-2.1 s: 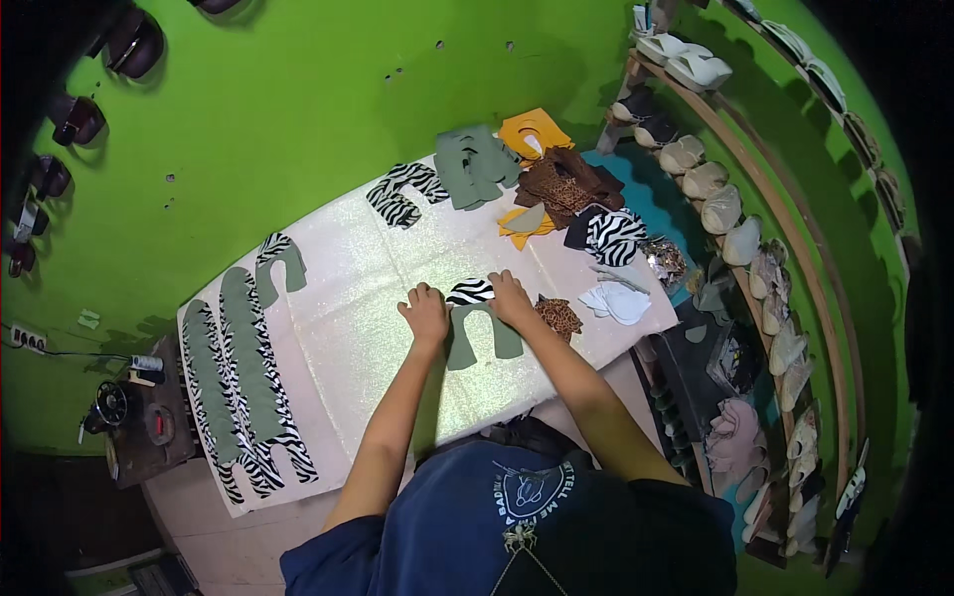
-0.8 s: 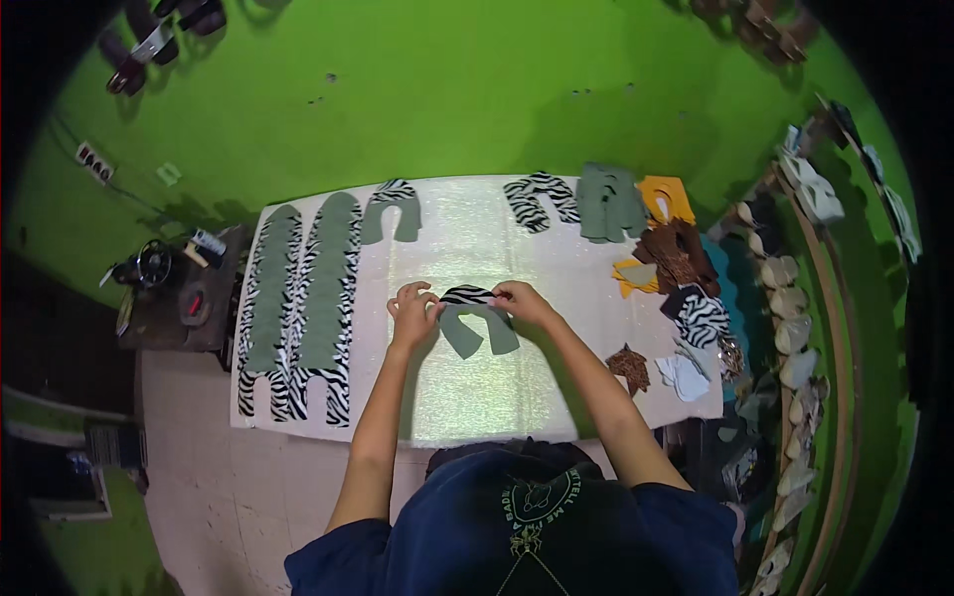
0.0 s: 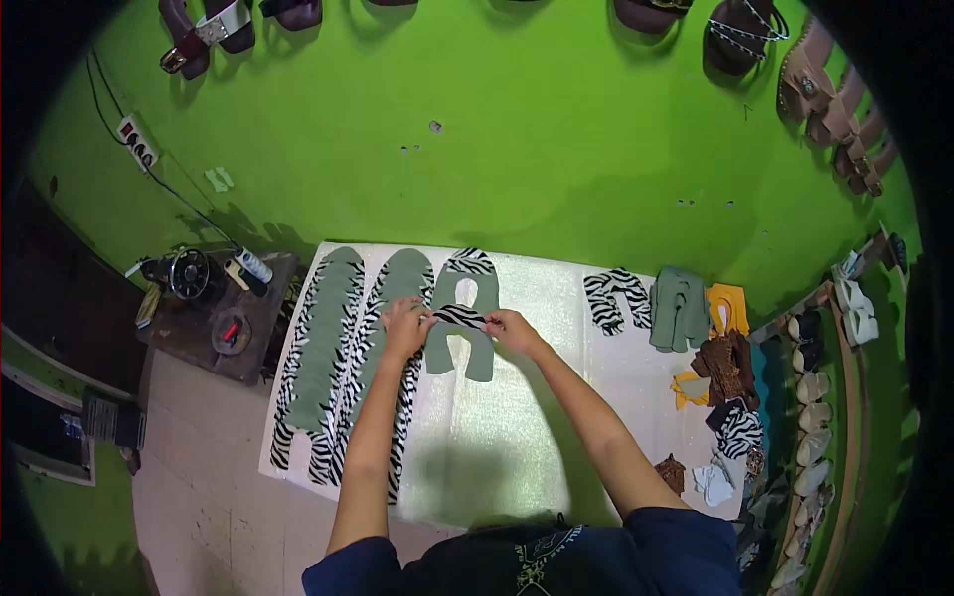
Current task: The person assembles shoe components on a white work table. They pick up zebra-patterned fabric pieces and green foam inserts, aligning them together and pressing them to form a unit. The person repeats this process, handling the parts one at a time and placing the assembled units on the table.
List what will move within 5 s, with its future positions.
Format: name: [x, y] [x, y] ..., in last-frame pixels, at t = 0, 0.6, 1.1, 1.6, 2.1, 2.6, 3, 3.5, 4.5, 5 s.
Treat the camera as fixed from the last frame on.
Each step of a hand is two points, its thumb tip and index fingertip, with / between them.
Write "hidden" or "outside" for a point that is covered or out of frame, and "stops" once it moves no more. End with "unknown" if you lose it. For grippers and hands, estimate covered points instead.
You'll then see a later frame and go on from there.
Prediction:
green U-shaped piece with zebra-patterned top: [459, 328] [464, 293] [468, 291] stops
left hand: [433, 322]/[427, 317] [438, 285]/[435, 285] [441, 285]/[437, 286] [445, 291]/[439, 278] [495, 326]/[491, 312] [581, 393]/[583, 379] [636, 421]/[641, 406] [662, 431]/[668, 416] [647, 303]/[654, 284] [659, 326]/[661, 318]
right hand: [483, 328]/[483, 325] [487, 293]/[488, 291] [489, 288]/[489, 281] [486, 292]/[489, 280] [514, 322]/[515, 312] [591, 395]/[594, 385] [641, 423]/[646, 415] [674, 436]/[678, 429] [676, 382]/[676, 376] [674, 371]/[675, 364]

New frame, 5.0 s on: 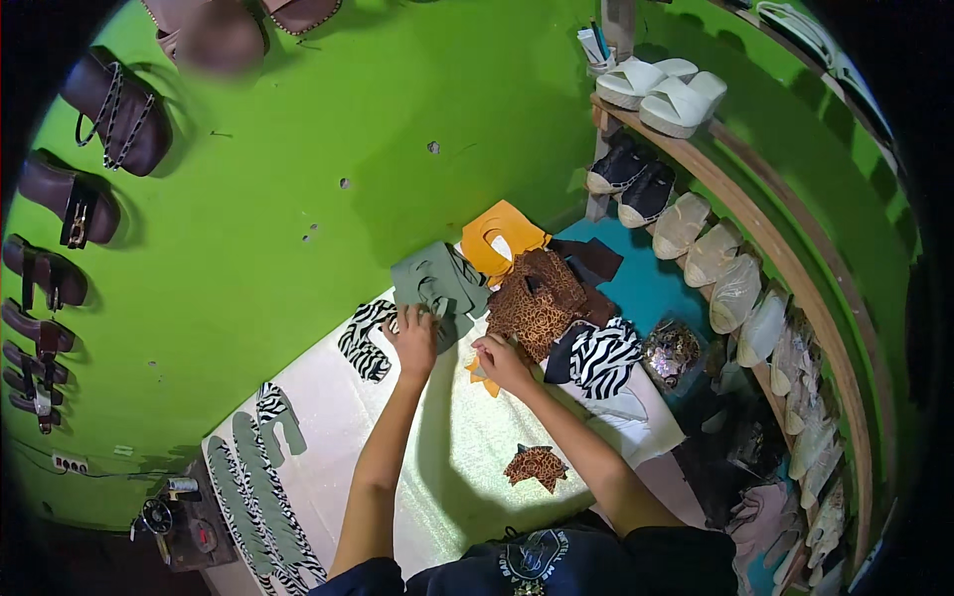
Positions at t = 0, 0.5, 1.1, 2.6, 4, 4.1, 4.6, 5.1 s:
green U-shaped foam insert: [432, 297] [452, 354] [434, 412] [442, 452] stops
left hand: [432, 325]/[427, 316] [447, 367]/[446, 361] [418, 410]/[416, 405] [454, 460]/[447, 436] [566, 407]/[564, 380] [573, 397]/[571, 370] [587, 368]/[578, 343] [585, 368]/[582, 347]
right hand: [480, 353]/[476, 346] [471, 356]/[464, 346] [473, 398]/[464, 389] [456, 461]/[454, 434] [575, 406]/[573, 385] [585, 395]/[581, 375] [604, 354]/[592, 334] [601, 362]/[594, 346]

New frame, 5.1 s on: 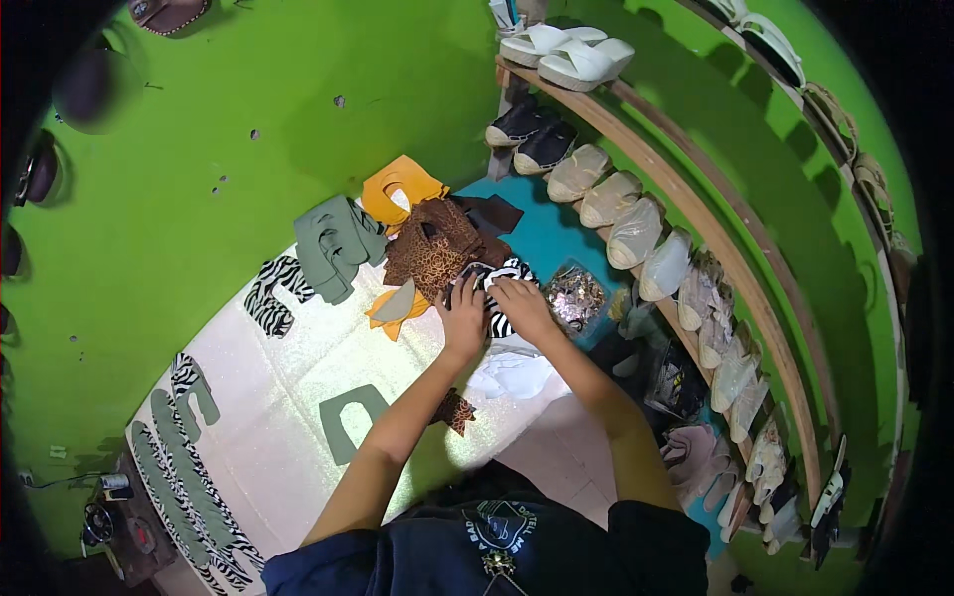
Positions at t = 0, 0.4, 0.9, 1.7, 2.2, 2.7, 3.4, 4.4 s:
zebra-patterned fabric piece: [496, 308] [497, 312] [500, 325] [366, 399] [351, 379] stops
left hand: [486, 311]/[482, 290] [487, 322]/[486, 304] [489, 337]/[486, 319] [350, 406]/[344, 401] [335, 390]/[327, 387] stops
right hand: [502, 304]/[494, 289] [509, 312]/[502, 300] [514, 329]/[505, 315] [389, 394]/[387, 388] [371, 374]/[369, 365] [375, 372]/[371, 363] stops

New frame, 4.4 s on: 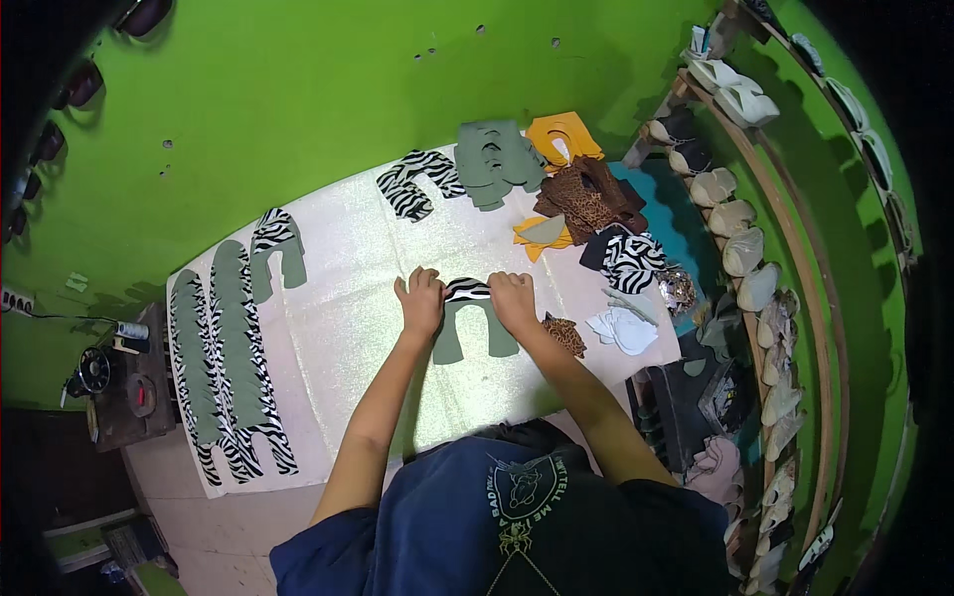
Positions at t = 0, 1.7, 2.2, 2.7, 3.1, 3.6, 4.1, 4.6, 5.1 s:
left hand: [446, 292]/[440, 286] [455, 300]/[455, 295] [454, 302]/[453, 300] [455, 308]/[453, 305] [454, 310]/[453, 303] [451, 311]/[453, 304] [464, 315]/[463, 291] [462, 323]/[462, 294] [459, 314]/[451, 291]
right hand: [496, 289]/[493, 285] [495, 295]/[490, 285] [494, 292]/[489, 281] [495, 296]/[489, 277] [475, 319]/[464, 298] [484, 320]/[474, 297] [489, 317]/[491, 294] [467, 306]/[470, 285] [474, 313]/[472, 284]

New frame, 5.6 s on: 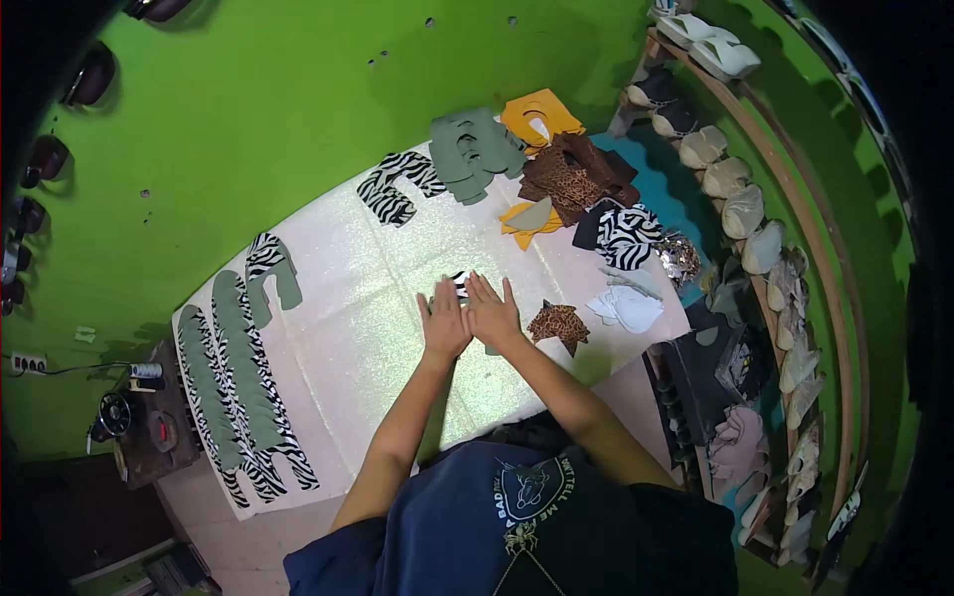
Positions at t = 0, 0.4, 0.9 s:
left hand: [464, 308]/[450, 280] [462, 306]/[441, 280] [435, 299]/[421, 285]
right hand: [470, 310]/[470, 281] [478, 312]/[477, 281] [486, 294]/[494, 267]

